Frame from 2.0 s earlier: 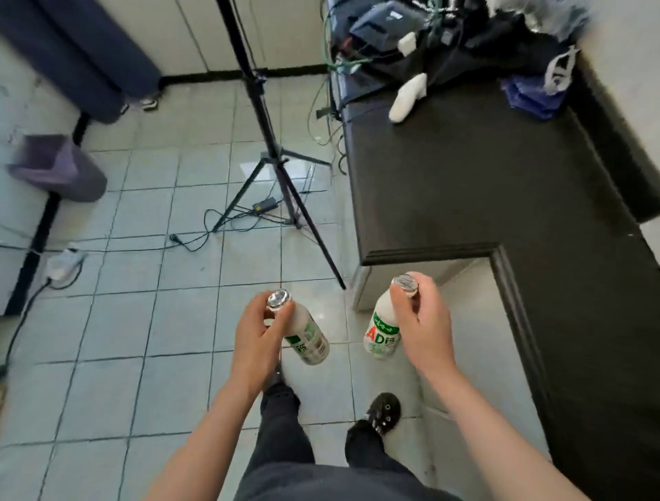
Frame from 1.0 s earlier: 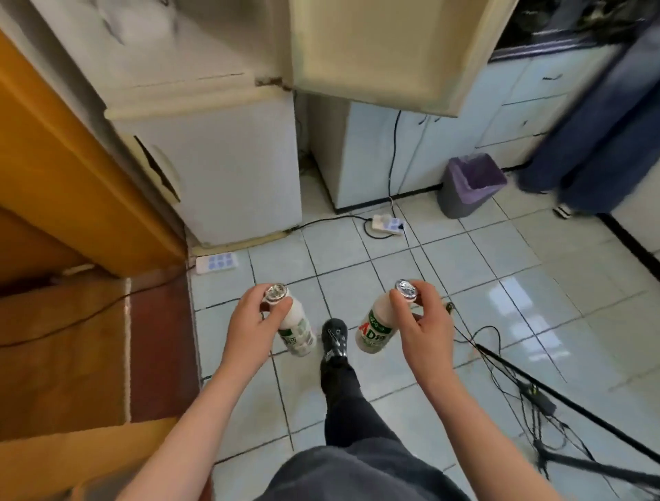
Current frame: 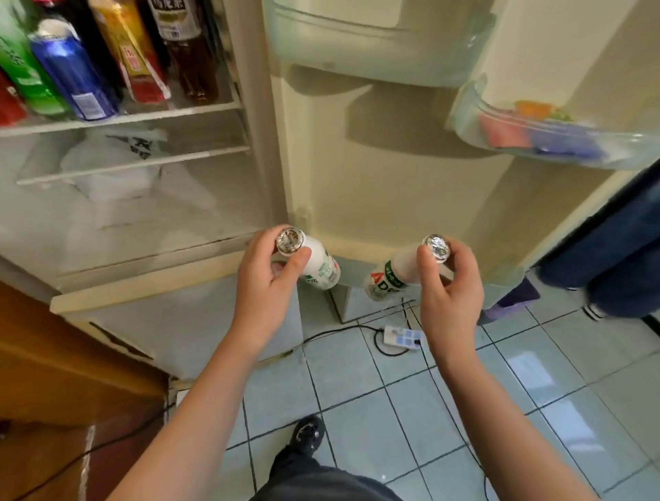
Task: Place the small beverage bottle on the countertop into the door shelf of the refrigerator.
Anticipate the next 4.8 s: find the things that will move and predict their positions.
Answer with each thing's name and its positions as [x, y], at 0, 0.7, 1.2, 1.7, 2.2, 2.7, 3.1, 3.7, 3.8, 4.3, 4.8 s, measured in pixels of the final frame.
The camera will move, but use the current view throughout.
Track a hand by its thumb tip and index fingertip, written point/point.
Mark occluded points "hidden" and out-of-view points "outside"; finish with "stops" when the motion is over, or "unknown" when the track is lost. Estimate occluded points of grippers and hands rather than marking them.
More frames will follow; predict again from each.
small white AD milk bottle: [310, 260] [343, 241] stops
small white AD milk bottle: [402, 270] [389, 250] [383, 254] stops
left hand: [307, 246]/[301, 231] [350, 227]/[348, 218] [354, 218]/[353, 206] [449, 350]/[452, 351] outside outside outside unknown
right hand: [425, 247]/[426, 241] [389, 230]/[397, 222] [389, 240]/[405, 231] [479, 448]/[470, 443] outside outside unknown

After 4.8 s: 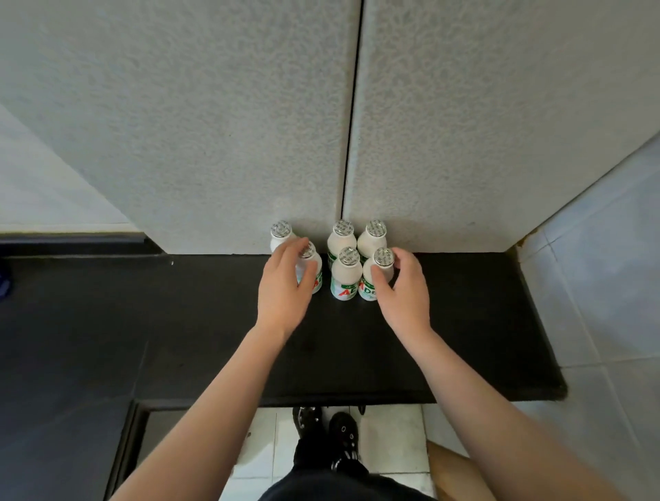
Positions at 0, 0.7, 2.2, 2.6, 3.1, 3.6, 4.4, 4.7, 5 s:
small white AD milk bottle: [309, 269] [287, 318] hidden hidden hidden hidden hidden hidden hidden
small white AD milk bottle: [376, 275] [372, 308] outside hidden hidden hidden hidden hidden hidden
left hand: [310, 261]/[305, 240] [270, 291]/[268, 275] unknown
right hand: [374, 266]/[387, 247] [376, 286]/[381, 276] unknown

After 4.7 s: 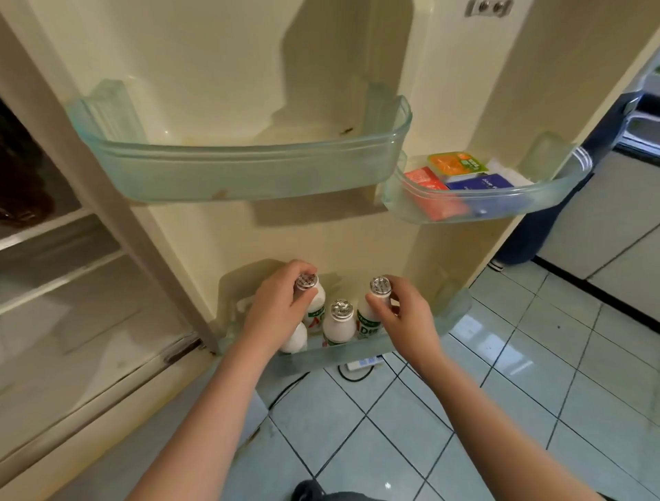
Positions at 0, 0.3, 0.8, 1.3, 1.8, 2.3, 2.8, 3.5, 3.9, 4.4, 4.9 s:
left hand: [312, 290]/[317, 272] [316, 291]/[319, 273] [343, 281]/[346, 283] [514, 473]/[516, 474] outside outside unknown
right hand: [369, 295]/[374, 280] [370, 303]/[375, 292] [405, 326]/[411, 309] outside outside unknown

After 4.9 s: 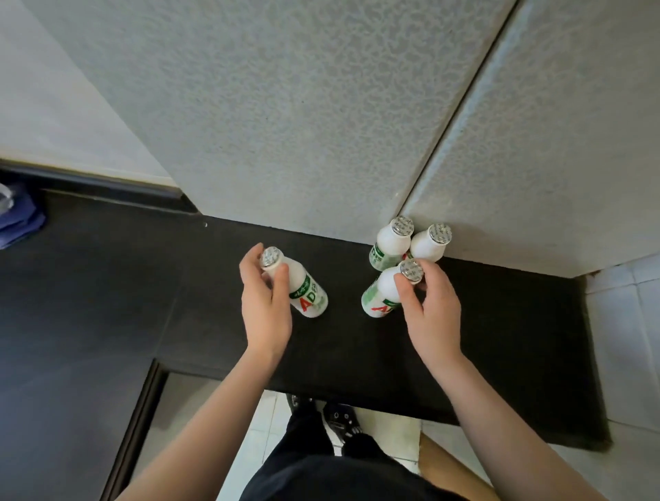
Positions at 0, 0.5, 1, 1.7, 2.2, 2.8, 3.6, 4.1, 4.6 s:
small white AD milk bottle: [297, 284] [225, 470] outside hidden hidden hidden hidden hidden hidden
small white AD milk bottle: [389, 289] [300, 392] outside hidden hidden hidden hidden hidden hidden
left hand: [280, 266]/[264, 245] [173, 463]/[162, 450] outside unknown
right hand: [397, 275]/[405, 260] [273, 393]/[277, 361] outside unknown

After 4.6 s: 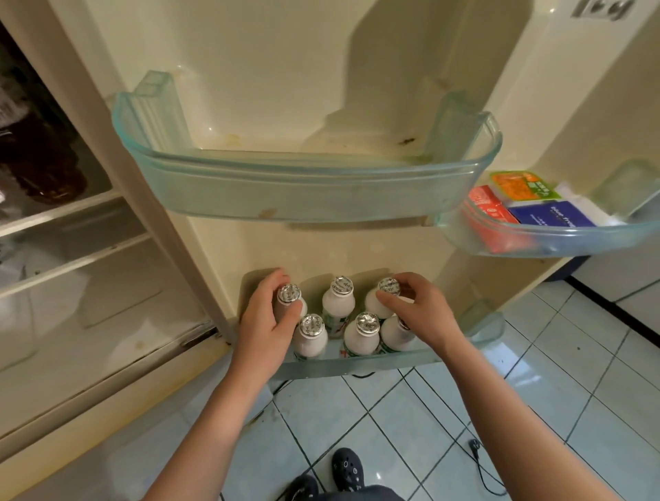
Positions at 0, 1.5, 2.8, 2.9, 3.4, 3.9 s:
left hand: [296, 303]/[288, 273] outside unknown
right hand: [378, 290]/[384, 281] outside unknown

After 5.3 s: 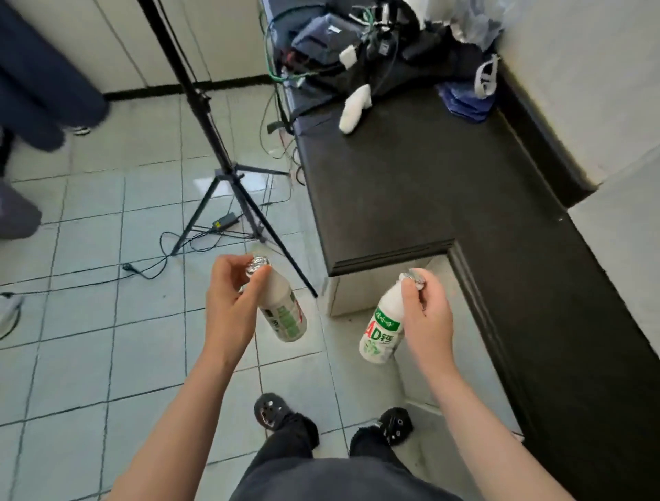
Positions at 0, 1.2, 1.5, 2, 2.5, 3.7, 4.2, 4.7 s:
small white AD milk bottle: [277, 301] outside outside outside outside outside outside outside
small white AD milk bottle: [389, 319] outside outside outside outside outside outside hidden
left hand: [263, 266]/[257, 260] outside outside outside unknown
right hand: [406, 281]/[403, 273] outside outside outside outside outside outside outside

